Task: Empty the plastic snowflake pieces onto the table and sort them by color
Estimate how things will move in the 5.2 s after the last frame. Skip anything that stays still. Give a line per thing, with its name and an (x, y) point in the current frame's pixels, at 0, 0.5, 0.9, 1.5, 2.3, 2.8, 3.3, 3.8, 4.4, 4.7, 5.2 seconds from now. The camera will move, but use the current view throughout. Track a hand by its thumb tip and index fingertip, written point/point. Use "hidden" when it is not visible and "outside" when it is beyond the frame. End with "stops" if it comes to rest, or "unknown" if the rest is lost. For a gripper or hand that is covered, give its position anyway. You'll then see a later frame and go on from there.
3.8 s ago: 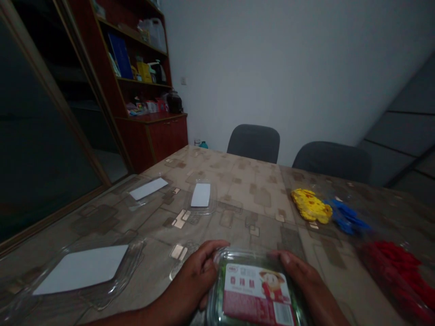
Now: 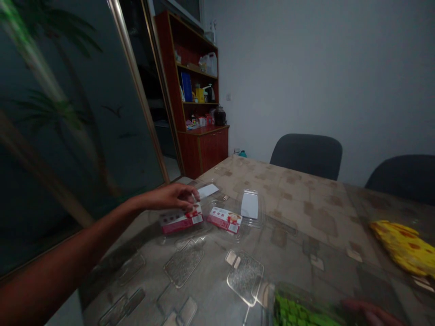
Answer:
large clear plastic lid with red and white label: (181, 218) (194, 225) stops
clear plastic lid with red broad bean label: (250, 205) (250, 205) (250, 205) (250, 205) (277, 191) (256, 214) (245, 210) (257, 212) (291, 240) (371, 321) outside
left hand: (195, 211)/(199, 204) (200, 188)/(200, 185) (200, 187)/(200, 183) (205, 178)/(203, 174) (215, 204)/(217, 202) (242, 201)/(241, 197) (235, 210)/(226, 204) (250, 234)/(236, 230) (316, 296)/(304, 253) outside (288, 289)/(280, 281)

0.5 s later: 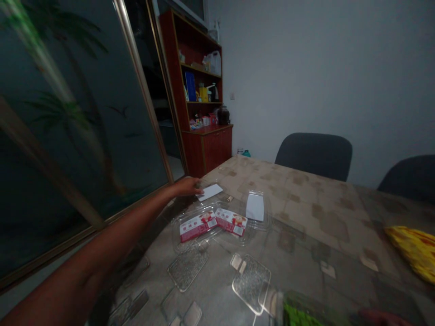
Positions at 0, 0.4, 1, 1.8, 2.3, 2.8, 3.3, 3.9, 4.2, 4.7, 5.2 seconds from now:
clear plastic lid with maroon peanut label: (210, 192) (210, 192) (213, 186) (220, 192) (214, 193) stops
clear plastic lid with red broad bean label: (256, 206) (256, 206) (256, 206) (285, 193) (263, 217) (251, 213) (265, 215) (303, 247) outside outside outside
clear plastic box of lime green pieces: (306, 314) (306, 314) (306, 314) (306, 314) (306, 314) (306, 314) (306, 314) (306, 314) (306, 314) (306, 314) outside
left hand: (205, 188)/(204, 185) (205, 187)/(204, 183) (209, 178)/(208, 174) (220, 206)/(222, 203) (248, 203)/(247, 198) (241, 213)/(232, 206) (259, 240)/(243, 235) (335, 314)/(318, 262) outside (300, 301)/(290, 290) (296, 296)/(288, 284)

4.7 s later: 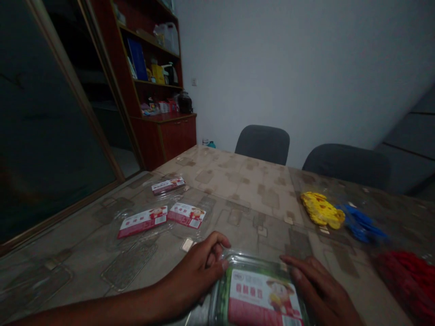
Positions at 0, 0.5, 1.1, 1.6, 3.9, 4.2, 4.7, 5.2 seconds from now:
clear plastic lid with red broad bean label: (264, 299) (263, 298) (269, 305) (268, 305) (271, 285) stops
clear plastic box of lime green pieces: (262, 306) (262, 307) (268, 311) (267, 312) (271, 296) stops
left hand: (233, 261)/(229, 256) (229, 258)/(228, 251) (229, 267)/(230, 262) (231, 260)/(227, 266) (239, 294)/(231, 250) (242, 284)/(230, 245) (246, 296)/(231, 246) (244, 296)/(230, 246)
right hand: (292, 270)/(279, 260) (292, 258)/(278, 261) (288, 249)/(280, 270) (284, 251)/(279, 270) unknown

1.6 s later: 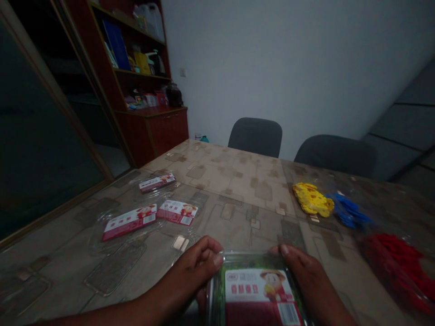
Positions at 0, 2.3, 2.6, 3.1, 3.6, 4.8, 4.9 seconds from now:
clear plastic lid with red broad bean label: (260, 297) (262, 277) (261, 276) (260, 273) (262, 274) (262, 280) (261, 280)
clear plastic box of lime green pieces: (259, 304) (264, 289) (264, 289) (263, 286) (264, 286) (261, 291) (260, 291)
left hand: (223, 255)/(220, 261) (231, 289)/(224, 244) (233, 279)/(223, 240) (238, 291)/(224, 241) (236, 291)/(222, 240) (232, 251)/(228, 247) (231, 251)/(228, 246)

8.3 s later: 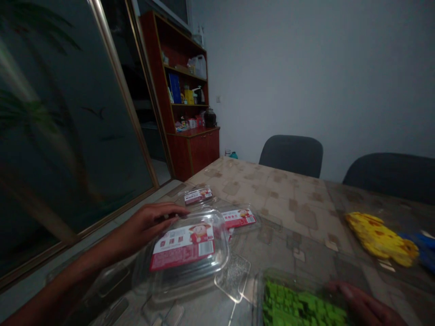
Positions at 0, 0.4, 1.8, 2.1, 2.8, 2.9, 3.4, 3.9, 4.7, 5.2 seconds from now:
large clear plastic lid with red and white label: (182, 247) (231, 277) (169, 233) stops
clear plastic lid with maroon peanut label: (198, 196) (198, 196) (200, 195) (201, 192) (252, 233) (281, 271) (308, 316) stops
left hand: (178, 219)/(188, 216) (222, 234)/(236, 235) (198, 204)/(197, 186) (198, 205)/(197, 179) (238, 208)/(240, 199) (262, 233)/(266, 225) (270, 266)/(276, 247) (276, 267)/(270, 264) (273, 264)/(271, 261) (280, 265)/(274, 267)

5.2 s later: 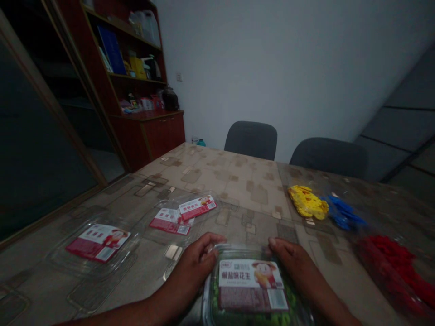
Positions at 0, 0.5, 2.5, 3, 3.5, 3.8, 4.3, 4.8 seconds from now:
clear plastic lid with maroon peanut label: (251, 284) (251, 284) (255, 295) (255, 296) (253, 294) stops
clear plastic box of lime green pieces: (252, 297) (252, 297) (252, 297) (252, 297) (253, 313) (253, 311) (253, 315) (254, 315)
right hand: (268, 238)/(275, 260) (266, 238)/(265, 254) unknown

